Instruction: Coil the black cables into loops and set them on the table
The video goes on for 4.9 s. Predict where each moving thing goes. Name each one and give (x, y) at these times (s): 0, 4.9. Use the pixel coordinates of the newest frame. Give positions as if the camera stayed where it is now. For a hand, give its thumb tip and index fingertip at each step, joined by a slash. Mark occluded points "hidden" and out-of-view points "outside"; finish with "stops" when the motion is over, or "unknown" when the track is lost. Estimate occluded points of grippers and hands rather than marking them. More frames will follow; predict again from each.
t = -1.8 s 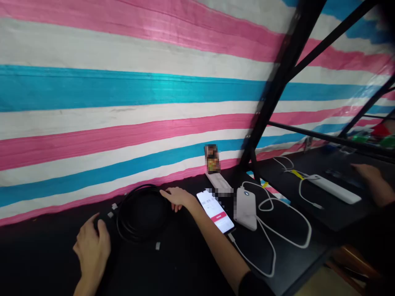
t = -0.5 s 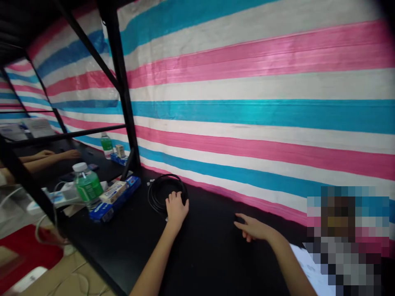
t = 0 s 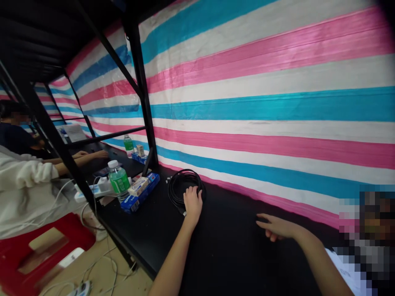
left hand: (199, 191)/(198, 188) (255, 183)/(233, 147)
right hand: (255, 221)/(256, 216) (279, 190)/(266, 174)

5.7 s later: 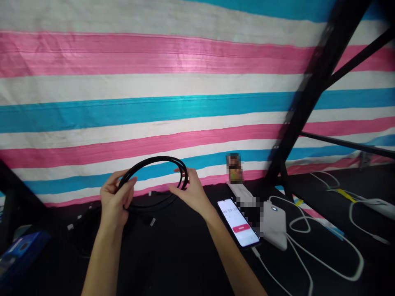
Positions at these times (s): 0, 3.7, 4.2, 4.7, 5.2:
single black cable: (153, 181) (174, 182) (145, 194) (165, 195) (168, 199)
right hand: (171, 184)/(176, 171) (289, 156)/(279, 155) (166, 184)/(165, 192) (164, 206)/(161, 178) (182, 181)/(179, 171)

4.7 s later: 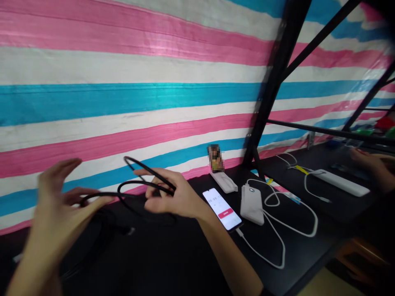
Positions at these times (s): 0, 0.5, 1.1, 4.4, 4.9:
single black cable: (141, 193) (145, 198) (121, 176) (125, 189) (138, 184)
left hand: (116, 192)/(73, 156) (122, 179)/(127, 183) (90, 171)/(87, 179) unknown
right hand: (137, 206)/(133, 175) (159, 175)/(154, 163) (149, 169)/(158, 188) (203, 145)/(192, 143) (154, 171)/(150, 166)

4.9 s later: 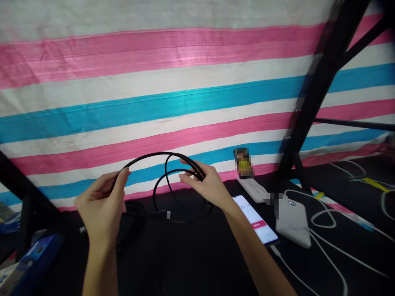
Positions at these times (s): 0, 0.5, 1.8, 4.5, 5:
single black cable: (170, 183) (180, 183) (147, 186) hidden hidden
left hand: (132, 171)/(125, 172) (149, 185)/(135, 167) (128, 174)/(129, 182) unknown
right hand: (184, 171)/(180, 166) (192, 171)/(187, 170) (235, 161)/(247, 155) (250, 162)/(249, 161) (250, 163)/(249, 163)

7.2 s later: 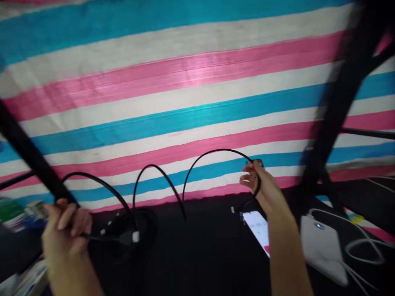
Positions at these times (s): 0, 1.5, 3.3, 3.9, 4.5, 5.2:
single black cable: (162, 185) (191, 208) (163, 189) (171, 198) (173, 214) (191, 223)
left hand: (55, 201)/(70, 200) (168, 194)/(167, 191) (151, 187)/(140, 208) (162, 192)/(151, 201) (169, 198)/(153, 212) unknown
right hand: (253, 159)/(247, 166) (187, 201)/(189, 194) (186, 190)/(185, 176) (186, 190)/(187, 195) (179, 192)/(170, 186) (202, 211)/(203, 207)

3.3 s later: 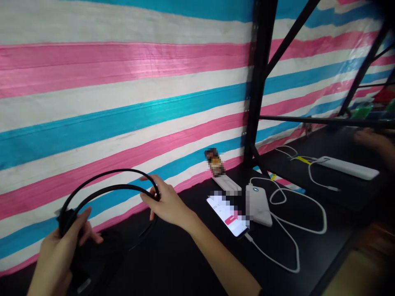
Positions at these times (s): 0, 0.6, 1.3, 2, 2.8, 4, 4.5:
bundle of coiled black cables: (99, 257) (99, 257) (99, 257) (99, 257) (72, 286) (71, 284) (76, 280)
single black cable: (110, 206) (126, 212) (127, 231) (164, 226) (158, 233) stops
left hand: (99, 207)/(84, 239) (114, 208)/(100, 225) (123, 213)/(104, 237) unknown
right hand: (143, 197)/(141, 182) (145, 197)/(148, 202) (133, 202)/(122, 199) (172, 210)/(174, 206) (145, 201)/(145, 195) outside outside

